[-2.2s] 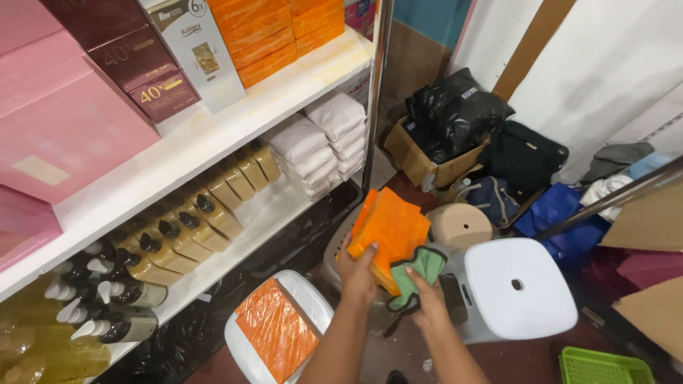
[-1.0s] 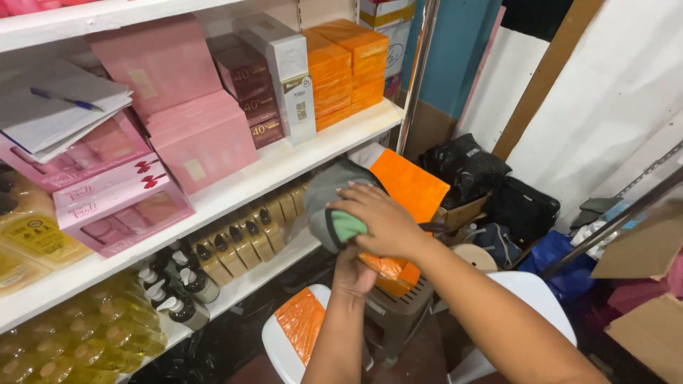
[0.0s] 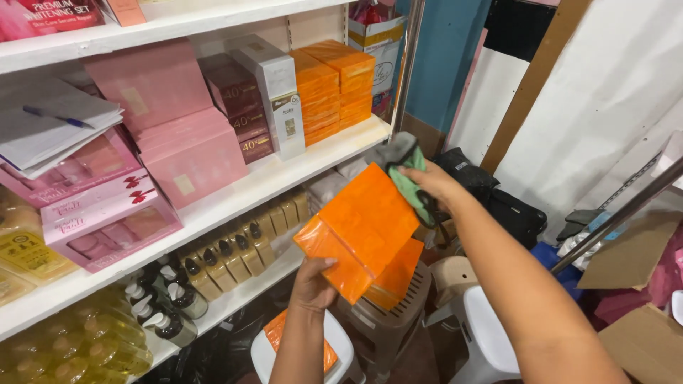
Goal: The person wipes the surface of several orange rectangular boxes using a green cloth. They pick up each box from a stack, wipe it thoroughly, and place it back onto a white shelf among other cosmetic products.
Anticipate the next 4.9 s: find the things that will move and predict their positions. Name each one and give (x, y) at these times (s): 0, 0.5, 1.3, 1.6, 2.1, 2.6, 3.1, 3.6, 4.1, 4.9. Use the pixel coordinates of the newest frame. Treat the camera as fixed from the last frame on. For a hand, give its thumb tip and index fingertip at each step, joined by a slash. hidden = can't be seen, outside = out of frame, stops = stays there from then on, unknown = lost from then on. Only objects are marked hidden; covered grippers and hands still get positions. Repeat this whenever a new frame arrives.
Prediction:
green and grey cloth: (409, 174) (417, 222) (406, 204) (390, 183) (391, 190) (433, 173) (425, 193) (370, 130) (360, 142) (378, 181)
orange plastic-wrapped box: (360, 231) (348, 221) (349, 211) (395, 228) (398, 232) (382, 216) (372, 196) (340, 184) (323, 172) (326, 182)
left hand: (331, 261)/(335, 230) (304, 197)/(318, 199) (317, 187)/(343, 166) (344, 197)/(365, 176) (344, 216)/(356, 197) (329, 203)/(350, 177) (326, 165)/(339, 163) (317, 181)/(317, 169) (306, 183)/(318, 172) (304, 188)/(314, 178)
right hand: (397, 172)/(394, 160) (399, 221)/(387, 216) (426, 244)/(395, 204) (391, 203)/(375, 175) (396, 216)/(366, 191) (420, 183)/(415, 169) (414, 196)/(395, 198) (376, 169)/(369, 148) (350, 193)/(363, 164) (382, 178)/(370, 181)

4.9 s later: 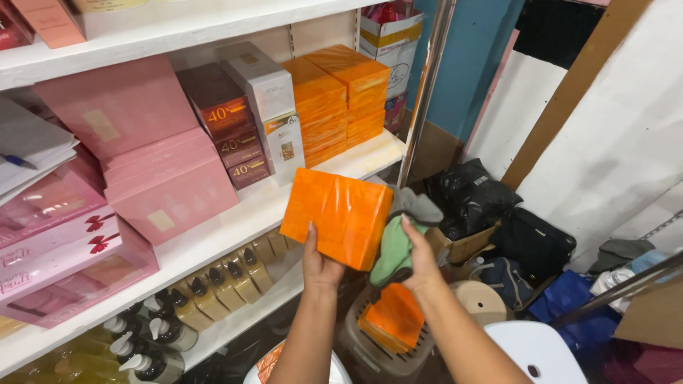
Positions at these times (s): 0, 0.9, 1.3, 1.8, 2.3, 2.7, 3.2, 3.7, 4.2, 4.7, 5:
green and grey cloth: (402, 237) (411, 306) stops
orange plastic-wrapped box: (336, 218) (365, 254) (361, 250) (372, 203) (363, 132) (346, 120) (328, 111) (319, 106) (308, 91) stops
left hand: (311, 225)/(322, 211) (336, 245)/(351, 235) (334, 242)/(341, 228) (348, 189)/(341, 175) (355, 124)/(335, 106) (338, 110)/(323, 106) (305, 110)/(309, 103) (334, 118)/(286, 122) (319, 104)/(251, 86) (310, 107)/(242, 83) (308, 100)/(241, 79)
right hand: (404, 218)/(389, 218) (404, 290)/(405, 273) (415, 235)/(406, 237) (413, 223)/(401, 200) (405, 127)/(389, 121) (393, 106)/(377, 99) (371, 104)/(361, 85) (358, 102)/(353, 86) (340, 89)/(341, 74) (345, 111)/(359, 72) (332, 113)/(347, 70)

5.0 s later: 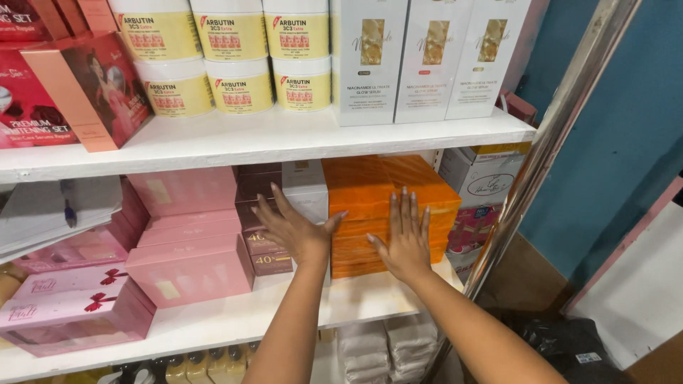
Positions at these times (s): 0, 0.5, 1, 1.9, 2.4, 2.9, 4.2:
left hand: (344, 215)/(270, 186) (346, 218)/(274, 191) (341, 257)/(284, 220) outside outside outside outside
right hand: (368, 234)/(397, 194) (366, 235)/(396, 195) (360, 265)/(387, 229) outside outside outside outside

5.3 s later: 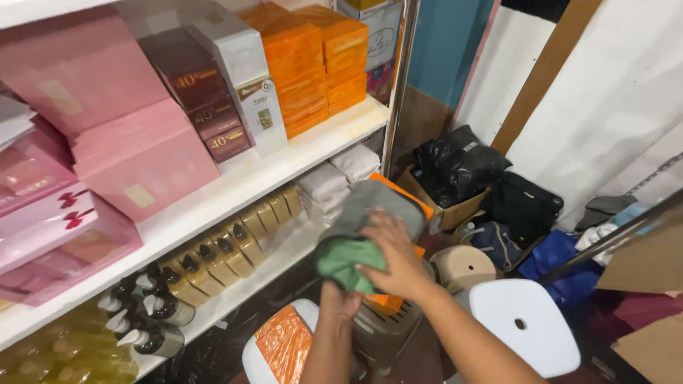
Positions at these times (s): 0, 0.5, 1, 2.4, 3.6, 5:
green and grey cloth: (363, 237) (345, 169) (391, 113) (424, 111) (406, 147) (398, 118)
orange plastic-wrapped box: (393, 213) (350, 231) (375, 178) (366, 110) (349, 134) (357, 177)
left hand: (343, 257)/(351, 244) (331, 240)/(325, 205) (358, 203)/(348, 174) (340, 143)/(337, 130) (301, 157)/(319, 148) (300, 171)/(269, 175)
right hand: (362, 259)/(373, 223) (360, 188)/(354, 141) (393, 131)/(391, 90) (409, 119)/(392, 115) (409, 140)/(392, 121) (403, 126)/(390, 124)

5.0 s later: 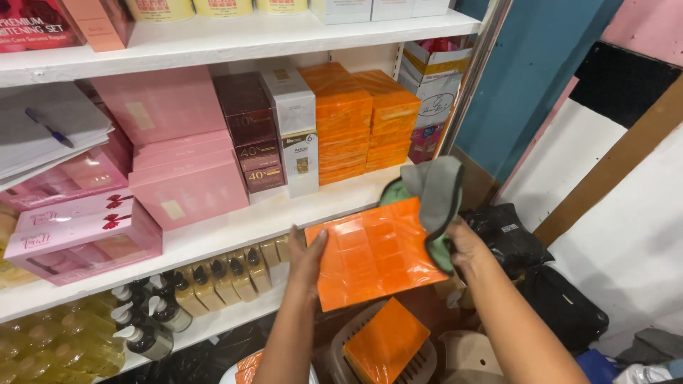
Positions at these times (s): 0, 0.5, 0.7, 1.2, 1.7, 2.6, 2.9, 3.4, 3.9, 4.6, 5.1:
green and grey cloth: (431, 205) (428, 263) (432, 250) (411, 269) (424, 307) (398, 337) stops
orange plastic-wrapped box: (376, 254) (369, 239) (379, 209) (344, 245) (364, 309) (385, 235) (396, 186) (400, 125) (399, 98) (401, 89) (389, 97)
left hand: (323, 232)/(294, 225) (322, 205)/(332, 197) (357, 239)/(353, 200) (336, 260)/(337, 239) (353, 311)/(355, 291) (368, 236)/(372, 218) (383, 182)/(382, 168) (403, 115)/(396, 106) (390, 101)/(364, 75) (397, 125)/(368, 93) (396, 142)/(373, 96)
right hand: (435, 213)/(423, 205) (418, 253)/(413, 241) (427, 241)/(416, 230) (415, 259)/(403, 253) (413, 312)/(434, 304) (424, 260)/(420, 242) (436, 225)/(428, 210) (428, 153)/(419, 144) (418, 120)/(414, 114) (427, 86)/(424, 84) (411, 92)/(405, 98)

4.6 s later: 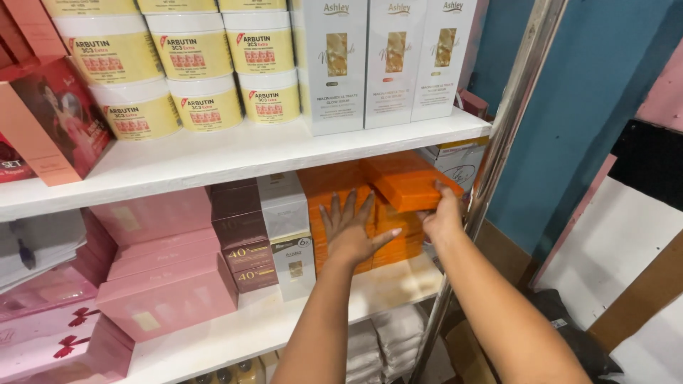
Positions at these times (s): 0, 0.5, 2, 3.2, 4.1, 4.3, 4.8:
orange plastic-wrapped box: (410, 180) (399, 186) (399, 181) (383, 198) (383, 198) hidden hidden
left hand: (400, 235)/(369, 195) (400, 251)/(374, 198) (394, 254)/(390, 204) outside/(349, 352) outside outside outside
right hand: (437, 182)/(435, 177) (420, 185)/(416, 189) (393, 224)/(417, 194) (379, 341)/(412, 313) outside outside outside

